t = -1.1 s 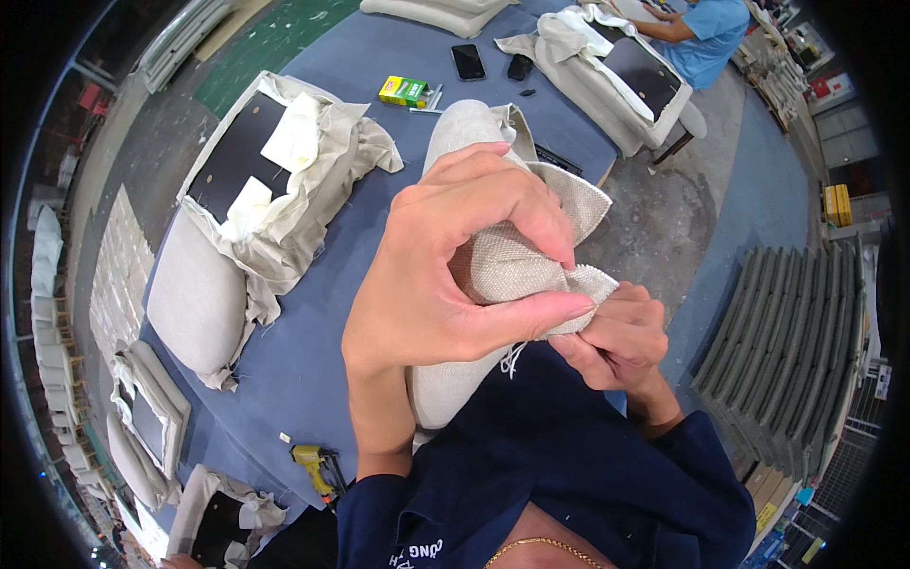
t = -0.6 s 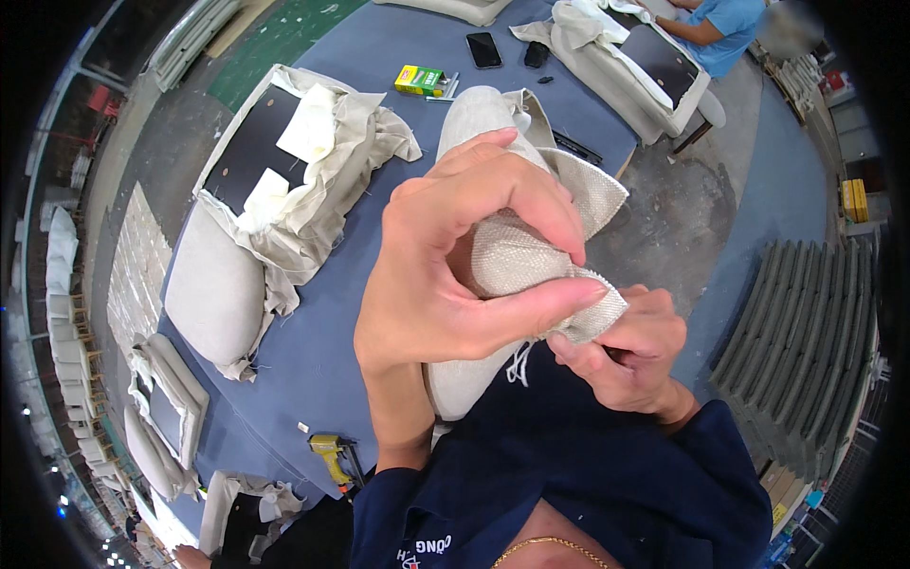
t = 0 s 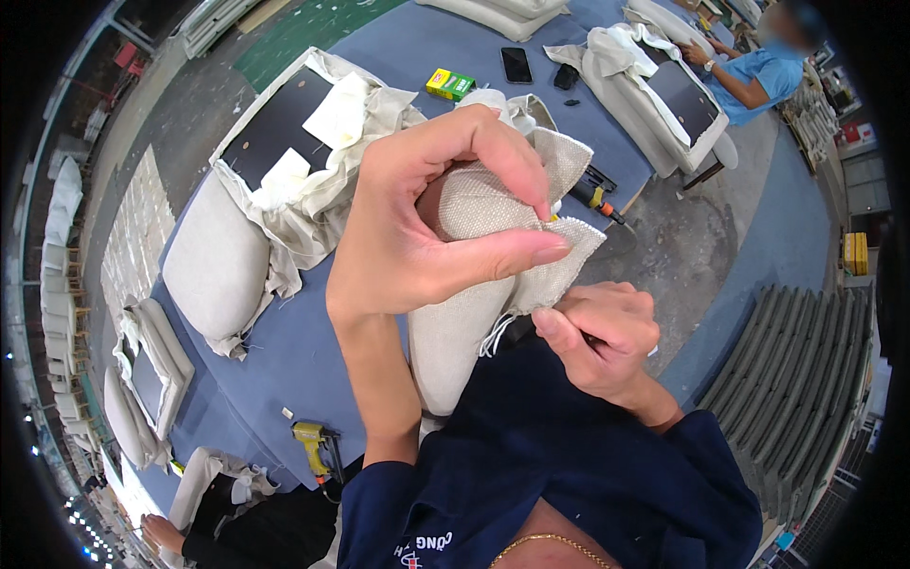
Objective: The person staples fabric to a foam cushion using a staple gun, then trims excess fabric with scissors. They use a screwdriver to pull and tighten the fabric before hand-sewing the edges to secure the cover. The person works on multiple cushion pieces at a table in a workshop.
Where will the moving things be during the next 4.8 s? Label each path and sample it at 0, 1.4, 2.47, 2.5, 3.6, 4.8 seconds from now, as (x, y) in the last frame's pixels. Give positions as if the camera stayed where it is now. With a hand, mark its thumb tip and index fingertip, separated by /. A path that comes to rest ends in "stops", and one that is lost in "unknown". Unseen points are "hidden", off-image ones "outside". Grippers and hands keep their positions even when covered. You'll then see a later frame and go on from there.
beige fabric-covered cushion: (483, 235) (526, 252) (542, 269) (544, 267) (490, 268) (417, 306)
thin metal screwdriver: hidden hidden (655, 351) (658, 352) (606, 364) (536, 293)
left hand: (543, 258)/(525, 200) (581, 280)/(582, 241) (585, 318)/(602, 264) (592, 318)/(609, 266) (531, 329)/(541, 269) (456, 370)/(389, 385)
right hand: (531, 309)/(551, 329) (557, 335)/(572, 348) (597, 343)/(610, 353) (601, 342)/(611, 350) (560, 353)/(580, 363) (541, 293)/(534, 280)

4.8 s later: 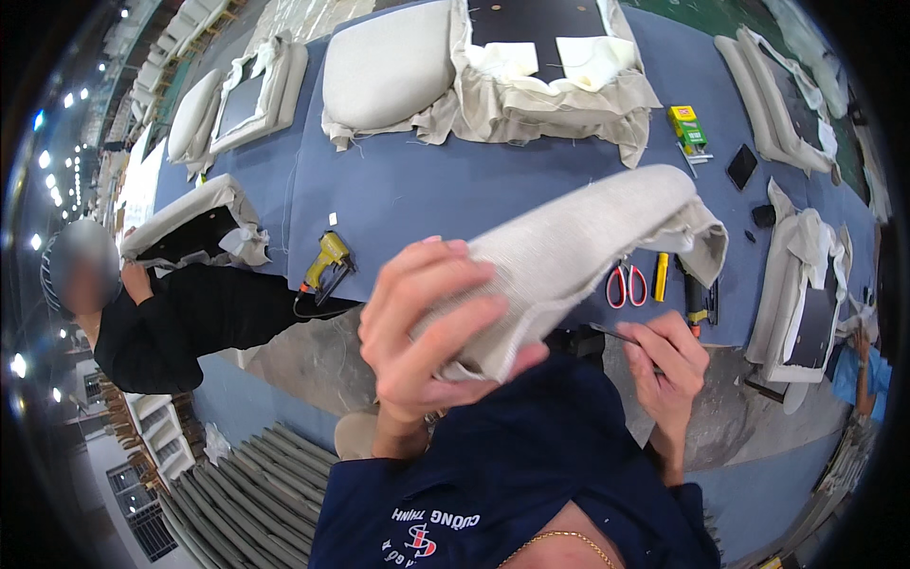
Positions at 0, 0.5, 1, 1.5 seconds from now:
beige fabric-covered cushion: (562, 263) (565, 187) (595, 223) (564, 305)
thin metal screwdriver: (620, 337) (548, 241) hidden hidden
left hand: (531, 331)/(488, 295) (486, 225)/(470, 199) (522, 343)/(512, 260) (526, 414)/(519, 321)
right hand: (622, 341)/(629, 328) (570, 260)/(588, 250) (572, 301)/(592, 287) (580, 398)/(605, 375)

